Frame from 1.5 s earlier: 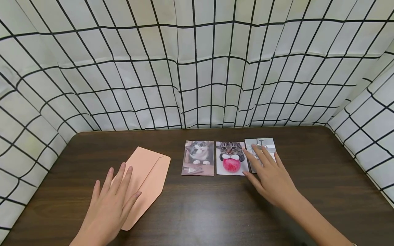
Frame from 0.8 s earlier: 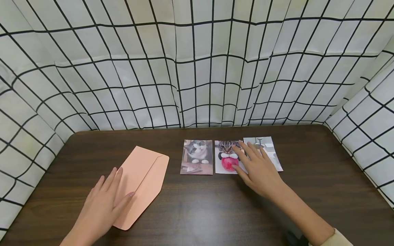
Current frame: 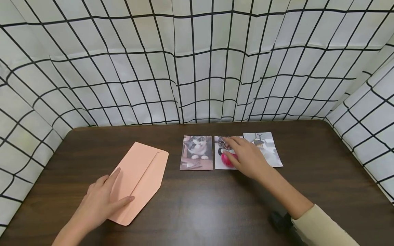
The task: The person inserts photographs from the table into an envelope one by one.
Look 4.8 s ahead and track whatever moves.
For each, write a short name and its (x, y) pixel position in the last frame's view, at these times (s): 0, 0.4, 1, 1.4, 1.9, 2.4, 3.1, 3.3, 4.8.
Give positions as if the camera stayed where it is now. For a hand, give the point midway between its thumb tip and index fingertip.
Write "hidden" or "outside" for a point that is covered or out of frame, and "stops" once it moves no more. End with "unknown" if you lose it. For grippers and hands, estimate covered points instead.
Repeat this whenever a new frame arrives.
pink envelope: (135, 181) (135, 181) (135, 181) (136, 181) (138, 179) (137, 176) (137, 176) (138, 175) (145, 165)
left hand: (119, 180) (119, 180) (118, 179) (119, 179) (124, 179) (124, 181) (124, 182) (125, 181) (131, 173)
right hand: (216, 146) (214, 143) (208, 139) (206, 137) (205, 136) (202, 137) (202, 138) (201, 137) (202, 133)

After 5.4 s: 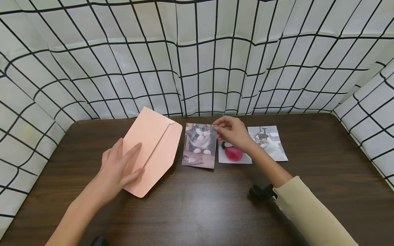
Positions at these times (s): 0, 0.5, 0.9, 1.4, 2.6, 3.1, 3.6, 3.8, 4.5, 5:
pink envelope: (149, 150) (151, 144) (154, 139) (158, 133) (166, 128) (167, 129) (170, 130) (172, 130) (174, 129) (176, 130)
photo of gray and white kitten on pink surface: (199, 146) (200, 146) (201, 146) (203, 145) (193, 139) (190, 138) (189, 140) (188, 140) (185, 143) (184, 145)
left hand: (135, 158) (138, 154) (141, 148) (145, 141) (155, 138) (157, 138) (158, 139) (159, 140) (161, 141) (163, 141)
right hand: (206, 128) (208, 128) (209, 128) (212, 126) (204, 120) (201, 121) (201, 124) (200, 125) (197, 128) (193, 129)

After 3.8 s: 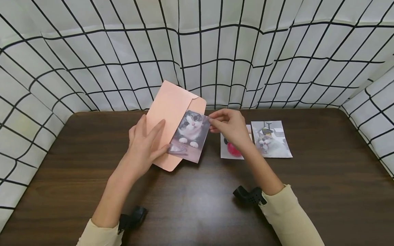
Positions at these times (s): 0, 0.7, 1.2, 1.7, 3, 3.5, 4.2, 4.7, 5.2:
pink envelope: (172, 124) (175, 124) (177, 124) (180, 124) (186, 127) (186, 128) (182, 130) (177, 130) (175, 127)
photo of gray and white kitten on pink surface: (189, 135) (186, 138) (185, 140) (184, 142) (185, 146) (185, 145) (184, 142) (180, 141) (177, 139)
left hand: (159, 135) (161, 135) (163, 136) (165, 136) (171, 138) (170, 138) (167, 139) (163, 138) (161, 136)
right hand: (202, 120) (199, 123) (195, 124) (192, 125) (188, 128) (188, 127) (188, 127) (196, 122) (206, 121)

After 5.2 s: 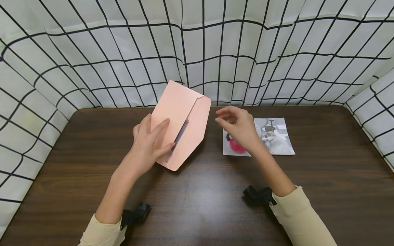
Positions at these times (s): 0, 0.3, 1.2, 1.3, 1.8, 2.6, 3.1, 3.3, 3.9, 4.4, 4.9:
right hand: (209, 118) (213, 118) (227, 115) (229, 115) (232, 117) (239, 120) (242, 123) (243, 125) (243, 126) (243, 123) (244, 121)

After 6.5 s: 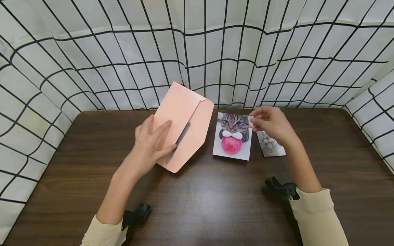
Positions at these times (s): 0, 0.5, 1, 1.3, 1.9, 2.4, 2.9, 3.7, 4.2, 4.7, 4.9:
pink envelope: (180, 125) (180, 126) (181, 127) (182, 127) (183, 127) (186, 128) (187, 128) (188, 129) (190, 129) stops
photo of gray and white kitten on pink surface: (182, 137) (182, 138) (183, 139) (184, 139) (185, 139) (186, 141) (187, 142) (182, 151) (177, 162) stops
photo of tabby cat with pink ball: (233, 136) (231, 136) (230, 137) (228, 138) (222, 141) (218, 145) (215, 148) (210, 145) (206, 142) (203, 143) (201, 142)
left hand: (164, 135) (165, 135) (165, 136) (166, 136) (168, 137) (170, 138) (172, 138) (173, 139) stops
right hand: (242, 120) (241, 119) (240, 118) (238, 119) (232, 122) (226, 125) (223, 127) (220, 128) (220, 128) (217, 129) (217, 129)

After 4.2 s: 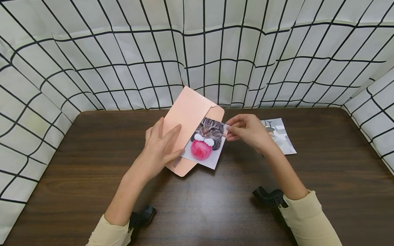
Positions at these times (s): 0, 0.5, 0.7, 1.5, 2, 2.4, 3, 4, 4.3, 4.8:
pink envelope: (189, 129) (190, 130) (191, 130) (193, 130) (195, 131) stops
photo of gray and white kitten on pink surface: (177, 162) (177, 163) (177, 163) (179, 164) (180, 165) (180, 166) stops
photo of tabby cat with pink ball: (205, 142) (202, 143) (200, 142) (199, 143) (198, 144) (198, 145) (198, 147) stops
left hand: (173, 140) (174, 140) (175, 140) (177, 140) (179, 140) stops
right hand: (219, 128) (217, 128) (216, 128) (211, 129) (209, 130) (207, 131) (206, 131) (205, 131) stops

